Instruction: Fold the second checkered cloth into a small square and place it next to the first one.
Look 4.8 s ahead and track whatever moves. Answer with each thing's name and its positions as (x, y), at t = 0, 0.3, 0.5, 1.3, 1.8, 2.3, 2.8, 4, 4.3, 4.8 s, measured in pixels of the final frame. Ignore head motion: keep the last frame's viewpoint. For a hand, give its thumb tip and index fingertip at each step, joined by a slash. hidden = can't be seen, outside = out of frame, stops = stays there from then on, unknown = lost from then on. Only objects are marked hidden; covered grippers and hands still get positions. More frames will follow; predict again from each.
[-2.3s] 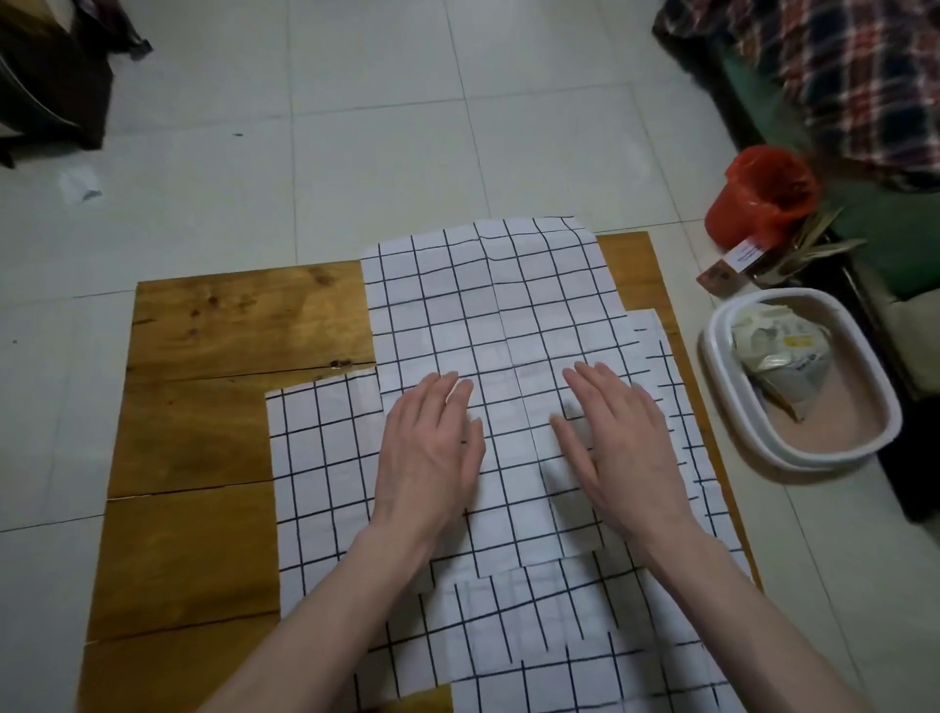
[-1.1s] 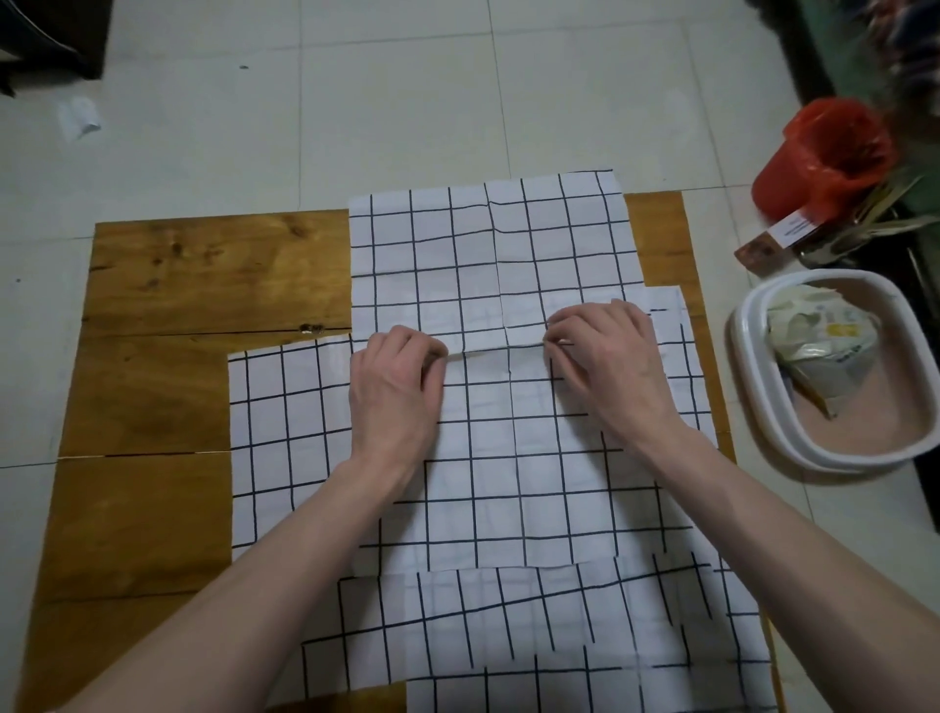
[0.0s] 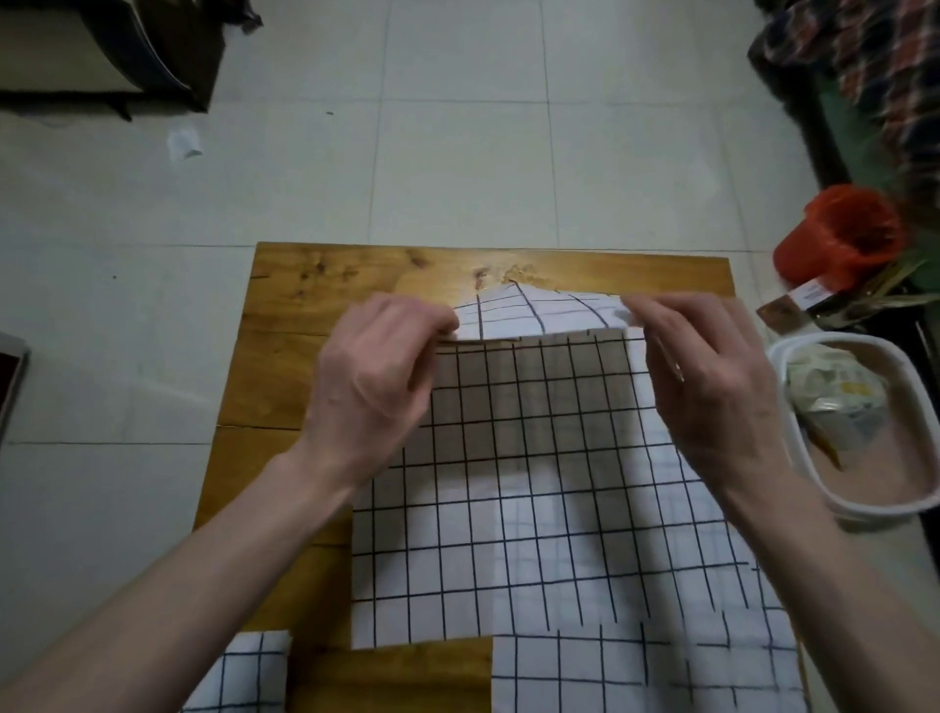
white checkered cloth: (532, 390) (541, 415) (530, 464) (532, 482) (531, 481) (533, 480) (531, 480) (527, 476) stops
left hand: (423, 341)/(439, 325) (446, 472)/(458, 451) (446, 551)/(460, 532) (513, 636)/(489, 547) (495, 635)/(479, 552) (496, 636)/(475, 550) (492, 631)/(475, 550) (470, 630)/(457, 559) (475, 622)/(456, 556) (554, 612)/(536, 541)
right hand: (661, 323)/(646, 299) (651, 494)/(628, 466) (637, 558)/(612, 526) (507, 637)/(519, 560) (517, 637)/(527, 556) (584, 630)/(592, 552) (641, 616)/(653, 547) (631, 613)/(648, 543) (632, 598)/(641, 539) (649, 551)/(682, 520)

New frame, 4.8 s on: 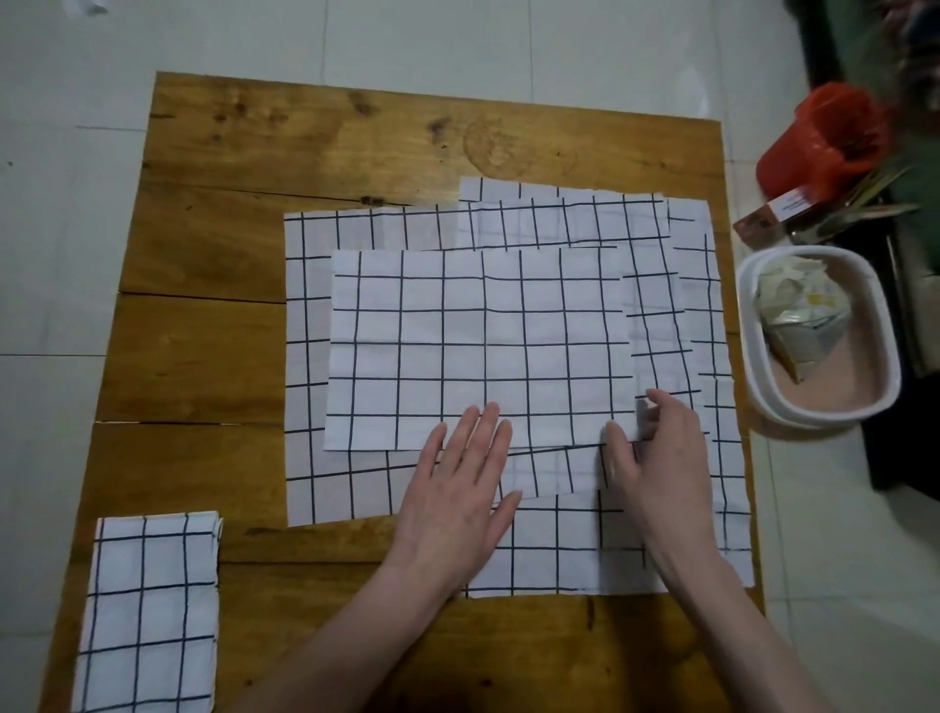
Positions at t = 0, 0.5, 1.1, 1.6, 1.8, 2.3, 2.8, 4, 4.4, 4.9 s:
white checkered cloth: (483, 348) (486, 352) (511, 360) (497, 355) (468, 347) (443, 348) (428, 353) (426, 358) (427, 353) (441, 323)
left hand: (511, 487)/(494, 420) (518, 491)/(498, 424) (530, 494)/(506, 430) (521, 485)/(508, 424) (470, 473)/(456, 420) (390, 458)/(371, 395) (349, 467)/(351, 398) (456, 489)/(446, 426) (490, 495)/(481, 431) (414, 460)/(392, 404)
right hand: (613, 424)/(649, 393) (608, 401)/(617, 403) (637, 415)/(640, 425) (576, 429)/(558, 439) (522, 423)/(526, 381) (389, 413)/(393, 367) (345, 435)/(361, 375) (513, 351)/(487, 301) (518, 348)/(486, 295) (520, 378)/(519, 349)

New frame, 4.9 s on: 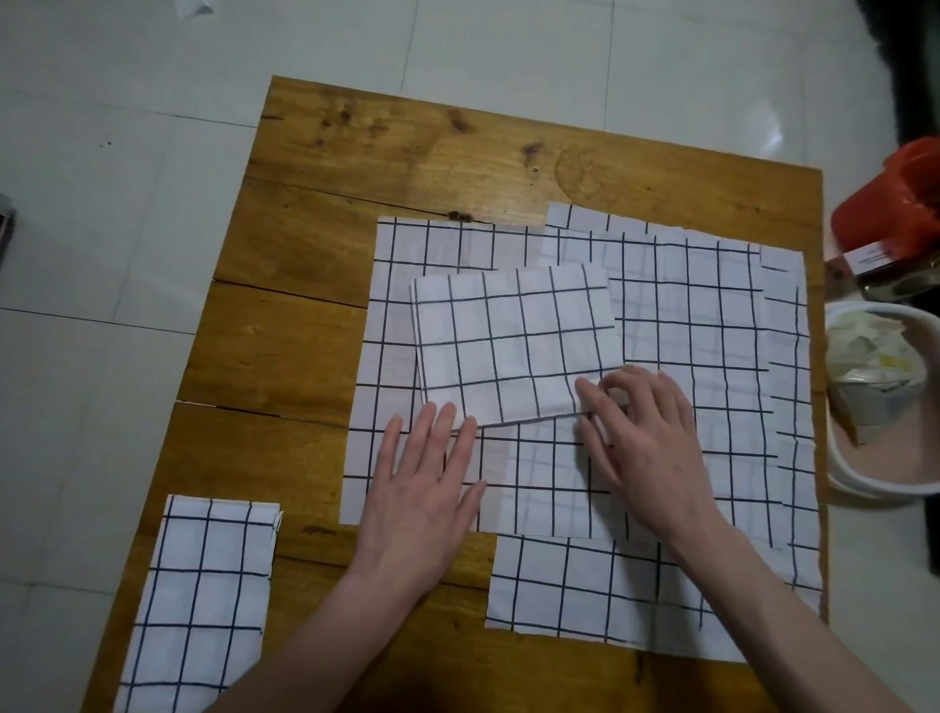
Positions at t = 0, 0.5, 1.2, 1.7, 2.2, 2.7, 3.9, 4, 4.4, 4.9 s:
white checkered cloth: (517, 345) (519, 346) (519, 343) (519, 341) (518, 345) (523, 353) (515, 376) (502, 375) (477, 382) (476, 383)
left hand: (475, 481)/(457, 420) (511, 471)/(497, 411) (511, 469)/(496, 408) (511, 449)/(499, 381) (482, 452)/(466, 387) (508, 474)/(497, 408) (536, 518)/(525, 437) (526, 508)/(512, 429) (460, 485)/(435, 414) (443, 486)/(454, 411)
right hand: (592, 412)/(594, 381) (528, 456)/(534, 398) (578, 447)/(598, 388) (516, 440)/(530, 382) (564, 438)/(586, 377) (604, 412)/(644, 372) (556, 450)/(563, 410) (545, 461)/(557, 406) (495, 458)/(495, 404) (469, 473)/(470, 417)

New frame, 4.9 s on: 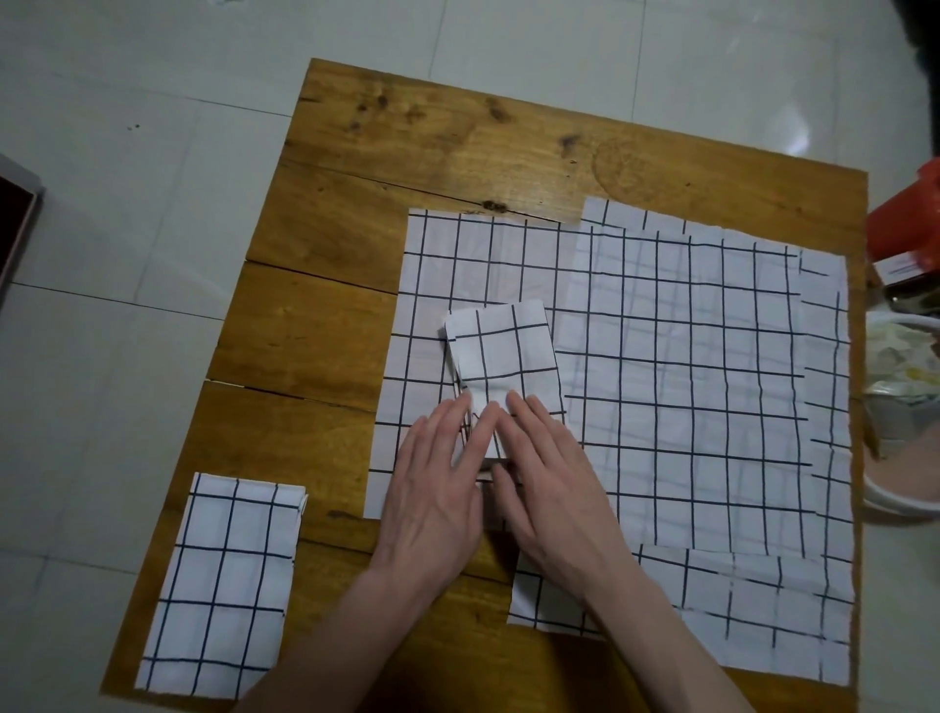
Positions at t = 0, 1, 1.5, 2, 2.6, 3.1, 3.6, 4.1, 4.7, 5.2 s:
white checkered cloth: (507, 375) (517, 365) (520, 366) (517, 363) (514, 366) (513, 366) (519, 368) (520, 370) (526, 375) (510, 382)
left hand: (469, 478)/(484, 402) (510, 496)/(500, 432) (495, 482)/(482, 415) (512, 482)/(487, 411) (512, 482)/(487, 414) (480, 418)/(488, 388) (477, 369)/(457, 323) (473, 369)/(467, 326) (468, 367)/(476, 324) (475, 360)/(485, 340)
right hand: (498, 465)/(499, 408) (541, 429)/(542, 388) (542, 445)/(563, 379) (527, 483)/(530, 419) (567, 444)/(578, 388) (565, 444)/(576, 387) (565, 436)/(574, 390) (562, 432)/(573, 392) (561, 432)/(572, 392) (545, 367)/(547, 312)

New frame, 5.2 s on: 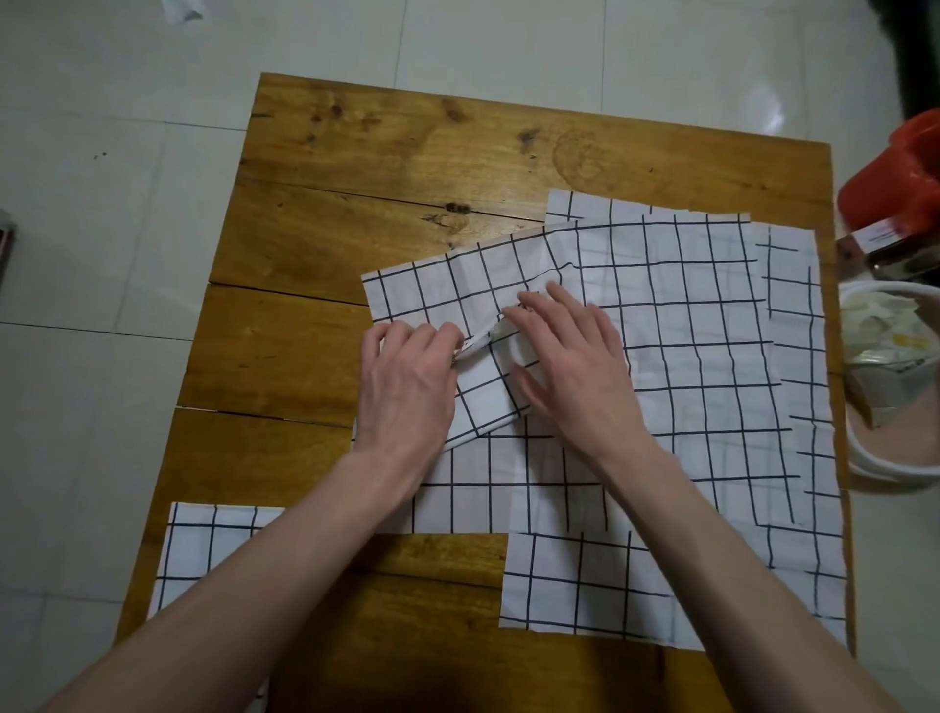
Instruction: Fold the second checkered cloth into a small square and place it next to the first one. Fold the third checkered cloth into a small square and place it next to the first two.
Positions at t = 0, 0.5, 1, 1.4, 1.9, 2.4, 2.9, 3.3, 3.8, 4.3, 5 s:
white checkered cloth: (485, 385) (482, 392) (480, 388) (489, 445) (507, 513) (406, 667) (379, 677) (379, 614) (377, 619) stops
left hand: (448, 365)/(455, 345) (446, 372)/(448, 331) (437, 384)/(431, 368) (464, 370)/(439, 345) (454, 491)/(443, 466) (345, 637)/(342, 628) (317, 645)/(315, 651) (320, 584)/(317, 588) (320, 600)/(311, 582) outside/(258, 644) unknown
right hand: (519, 366)/(515, 311) (518, 355)/(519, 345) (531, 367)/(535, 359) (508, 412)/(509, 406) (555, 485)/(572, 527) (453, 618)/(456, 632) (427, 620)/(432, 644) (428, 562)/(433, 574) (421, 572)/(431, 580) outside/(449, 641) unknown

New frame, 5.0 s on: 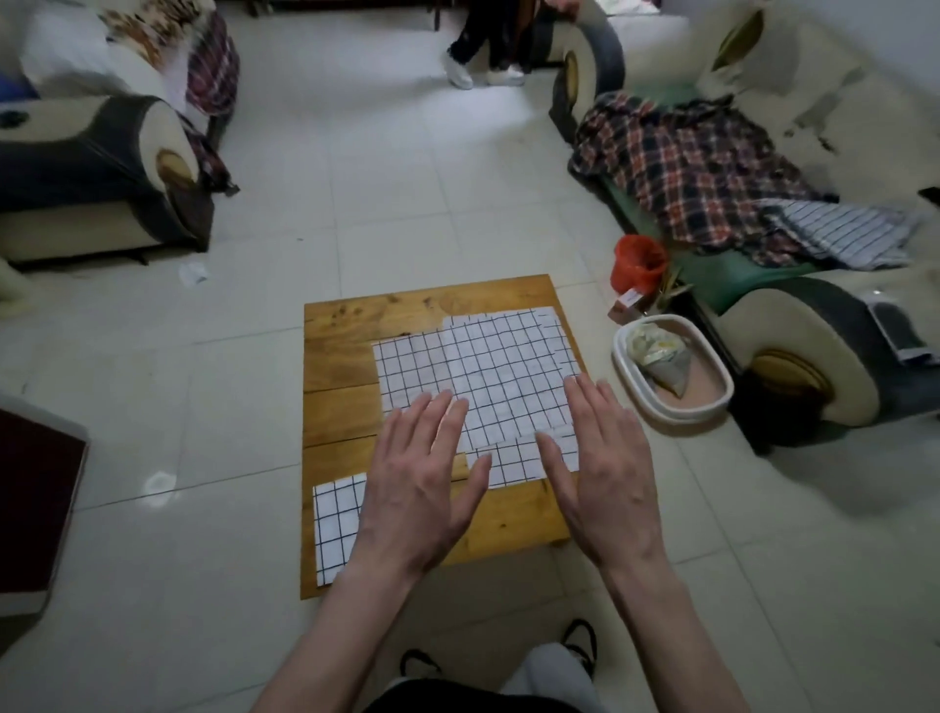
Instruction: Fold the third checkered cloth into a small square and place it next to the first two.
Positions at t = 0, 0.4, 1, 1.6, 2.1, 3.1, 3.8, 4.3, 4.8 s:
left hand: (484, 453)/(457, 399) (637, 416)/(595, 374) (791, 363)/(736, 335) (745, 216)/(702, 210) (660, 159)/(624, 158) (550, 77)/(521, 89) (444, 55)/(424, 71) (405, 75)/(398, 97) (438, 105)/(448, 131)
right hand: (544, 435)/(573, 383) (723, 422)/(733, 375) (849, 356)/(837, 326) (784, 214)/(775, 195) (693, 146)/(680, 132) (552, 47)/(529, 41) (435, 31)/(407, 29) (378, 52)/(346, 63) (388, 86)/(366, 106)

